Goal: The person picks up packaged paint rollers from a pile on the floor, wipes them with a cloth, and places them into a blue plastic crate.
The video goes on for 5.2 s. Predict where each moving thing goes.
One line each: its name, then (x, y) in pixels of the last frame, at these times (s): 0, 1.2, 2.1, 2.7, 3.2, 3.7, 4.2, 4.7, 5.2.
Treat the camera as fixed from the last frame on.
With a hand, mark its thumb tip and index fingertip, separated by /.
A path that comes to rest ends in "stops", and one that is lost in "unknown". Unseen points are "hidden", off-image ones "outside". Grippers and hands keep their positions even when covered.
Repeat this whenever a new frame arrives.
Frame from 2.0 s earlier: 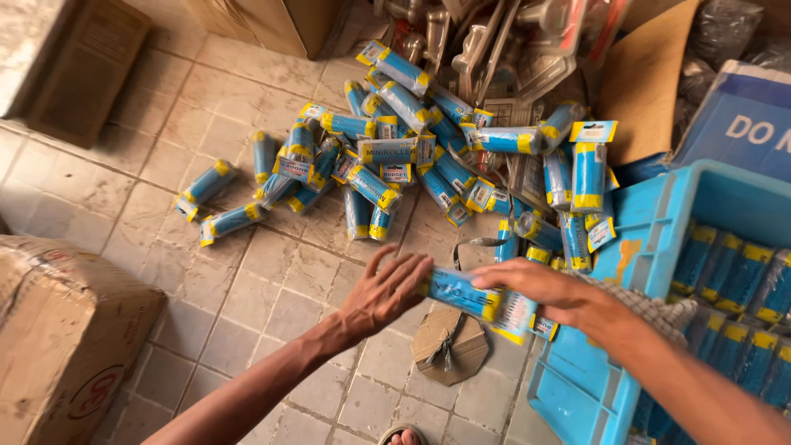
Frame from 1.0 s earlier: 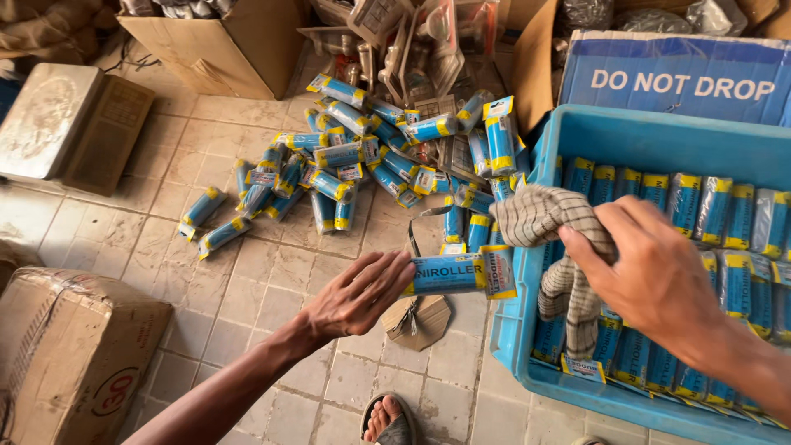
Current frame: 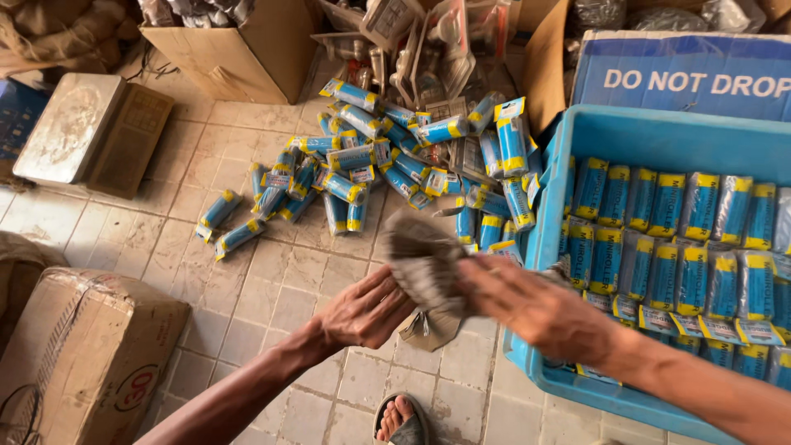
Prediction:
checkered cloth: (426, 266) (477, 243) (535, 317) (580, 291) (505, 268) (511, 254) (515, 257) (556, 264) (535, 299)
blue and yellow packaged paint roller: hidden (438, 272) (475, 266) (452, 258) (454, 274) (448, 272) (439, 260) (410, 238) (450, 271)
left hand: (405, 311)/(419, 298) (405, 297)/(424, 270) (417, 279)/(433, 253) (400, 272)/(417, 247) (418, 281)/(422, 270) (398, 283)/(412, 262) (384, 269)/(401, 254) (366, 249)/(366, 236) (393, 278)/(405, 261)
right hand: (497, 306)/(465, 291) (517, 279)/(468, 263) (523, 263)/(513, 267) (566, 254)/(553, 261) (538, 285)/(504, 261) (554, 273)/(515, 248) (550, 284)/(525, 249) (589, 279)/(553, 236) (524, 328)/(536, 295)

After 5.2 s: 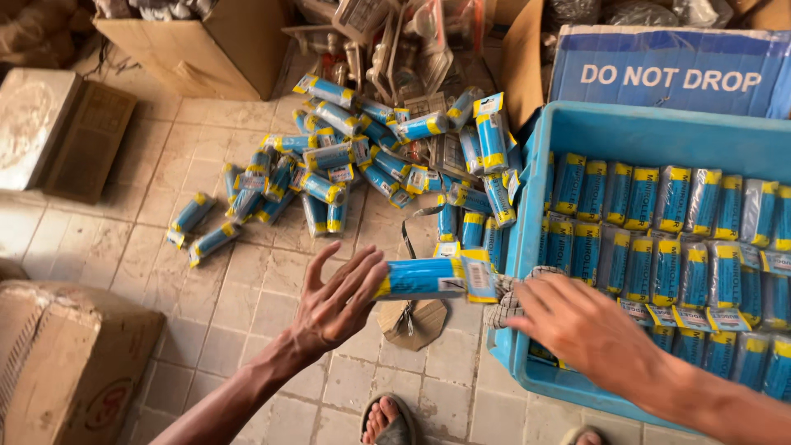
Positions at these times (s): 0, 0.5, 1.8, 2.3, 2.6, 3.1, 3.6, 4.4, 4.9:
checkered cloth: (517, 297) (528, 314) stops
blue and yellow packaged paint roller: (430, 277) (650, 304) (721, 292) (763, 285) stops
blue and yellow packaged paint roller: (470, 198) (470, 198) (470, 198) (470, 198) (470, 198) (470, 198) (470, 198) (452, 231) (462, 235)
left hand: (373, 284)/(385, 267) (612, 297)/(624, 249) (723, 269)/(713, 248) (690, 371)/(685, 365) (490, 359)/(491, 358) (447, 292)/(444, 290) (459, 223)/(475, 203) (411, 229)/(421, 212) (407, 238)/(422, 213)
right hand: (506, 329)/(517, 296) (654, 355)/(663, 303) (719, 315)/(724, 298) (715, 332)/(708, 322) (560, 334)/(560, 336) (498, 265)/(492, 264) (502, 245)/(496, 215) (466, 249)/(456, 214) (511, 331)/(520, 275)

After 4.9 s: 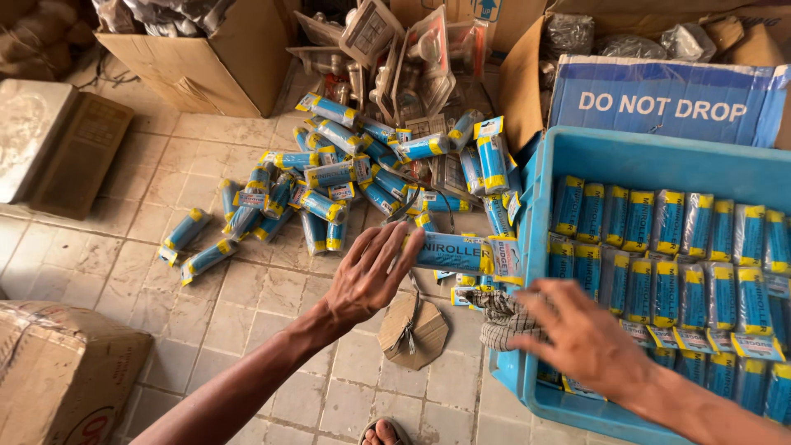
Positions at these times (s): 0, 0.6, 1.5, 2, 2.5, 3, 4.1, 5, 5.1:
checkered cloth: (509, 321) (496, 313) (501, 287) (510, 290) (545, 305) (569, 322) (598, 359) (471, 276) (501, 269)
blue and yellow packaged paint roller: (460, 253) (486, 258) (465, 282) (476, 277) (484, 285) (455, 257) (491, 271) (540, 272) (472, 274)
left hand: (405, 257)/(419, 231) (426, 284)/(447, 255) (436, 283)/(449, 270) (432, 283)/(444, 264) (431, 286)/(452, 272) (398, 252)/(416, 241) (433, 277)/(442, 256) (445, 298)/(460, 280) (434, 290)/(449, 271)
right hand: (510, 351)/(517, 293) (520, 303)/(541, 277) (524, 307)/(499, 278) (563, 296)/(511, 260) (566, 292)/(543, 266) (590, 295)/(559, 264) (562, 326)/(553, 315) (511, 293)/(471, 264) (544, 292)/(502, 266)

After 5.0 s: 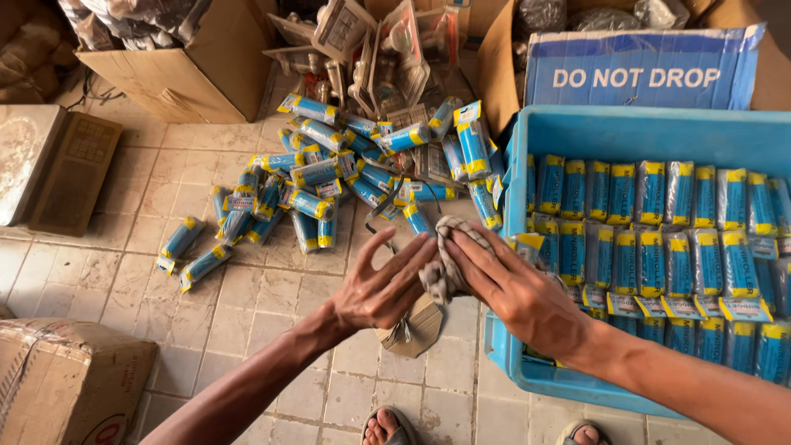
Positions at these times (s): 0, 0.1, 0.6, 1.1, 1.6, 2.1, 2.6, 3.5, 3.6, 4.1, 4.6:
checkered cloth: (455, 260) (486, 252) (502, 257) (552, 286) (489, 302) (527, 343) stops
blue and yellow packaged paint roller: (513, 250) (448, 255) (448, 265) (433, 251) (450, 265) (652, 305) (780, 295) (724, 280) (728, 280) hidden hidden
left hand: (425, 281)/(439, 263) (414, 273)/(428, 254) (405, 278)/(424, 262) (386, 261)/(387, 252) (399, 281)/(405, 260) (623, 294)/(651, 242) (750, 278)/outside (707, 282)/(720, 253) (718, 284)/(732, 251) (603, 358)/(608, 333) (442, 321)/(439, 307)
right hand: (489, 272)/(449, 247) (524, 270)/(482, 248) (527, 269)/(505, 254) (573, 283)/(556, 245) (493, 333)/(482, 325) (643, 334)/(645, 283) (786, 309)/outside (707, 294)/(721, 280) (707, 300)/(730, 282) (672, 299)/(669, 276) (475, 318)/(476, 313)

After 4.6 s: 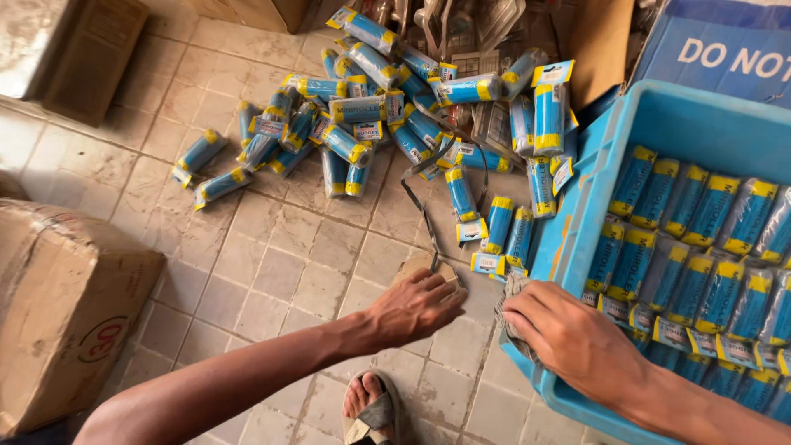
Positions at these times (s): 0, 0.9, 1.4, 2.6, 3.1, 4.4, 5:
checkered cloth: (519, 309) (519, 309) (519, 309) (522, 288) (535, 270) (523, 291) (578, 321)
blue and yellow packaged paint roller: (461, 198) (463, 201) (482, 211) (479, 247) (471, 248) hidden (484, 256)
left hand: (464, 311)/(464, 295) (445, 191)/(465, 185) (437, 221)/(441, 182) (429, 253)/(448, 229) (410, 256)/(432, 244) (440, 277)/(454, 258) (434, 245)/(457, 239)
right hand: (509, 323)/(509, 316) (470, 212)/(482, 204) (490, 173)/(494, 203) (533, 315)/(561, 294) (558, 248)/(536, 216) (501, 285)/(459, 254) (522, 273)/(517, 238)

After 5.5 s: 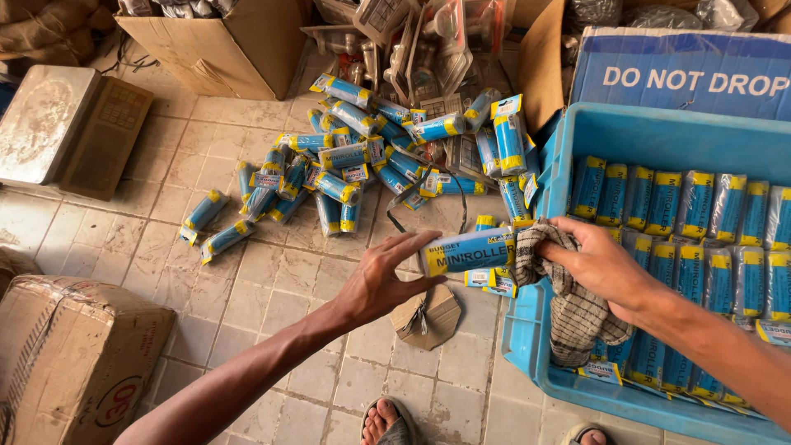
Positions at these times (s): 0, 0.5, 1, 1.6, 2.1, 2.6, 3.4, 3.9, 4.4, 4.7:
checkered cloth: (571, 297) (522, 236) (466, 275) (448, 291) (485, 279) (540, 277) (575, 277) (522, 245) (503, 251) (500, 264)
blue and yellow packaged paint roller: (472, 251) (461, 242) (490, 245) (501, 261) (448, 264) (470, 261) (467, 240) (463, 240) (462, 267) (459, 268)
left hand: (443, 279)/(441, 229) (436, 265)/(435, 227) (438, 273)/(448, 246) (426, 272)/(438, 257) (418, 265)/(429, 244) (441, 277)/(437, 233) (416, 249)/(433, 238) (415, 254)/(433, 239) (421, 275)/(438, 262) (426, 276)/(443, 263)
right hand: (514, 240)/(526, 226) (524, 262)/(525, 210) (489, 274)/(440, 266) (476, 291)/(433, 270) (532, 271)/(474, 250) (507, 288)/(493, 228) (559, 223)/(569, 224) (519, 250)/(512, 220) (513, 261)/(499, 225) (518, 274)/(485, 245)

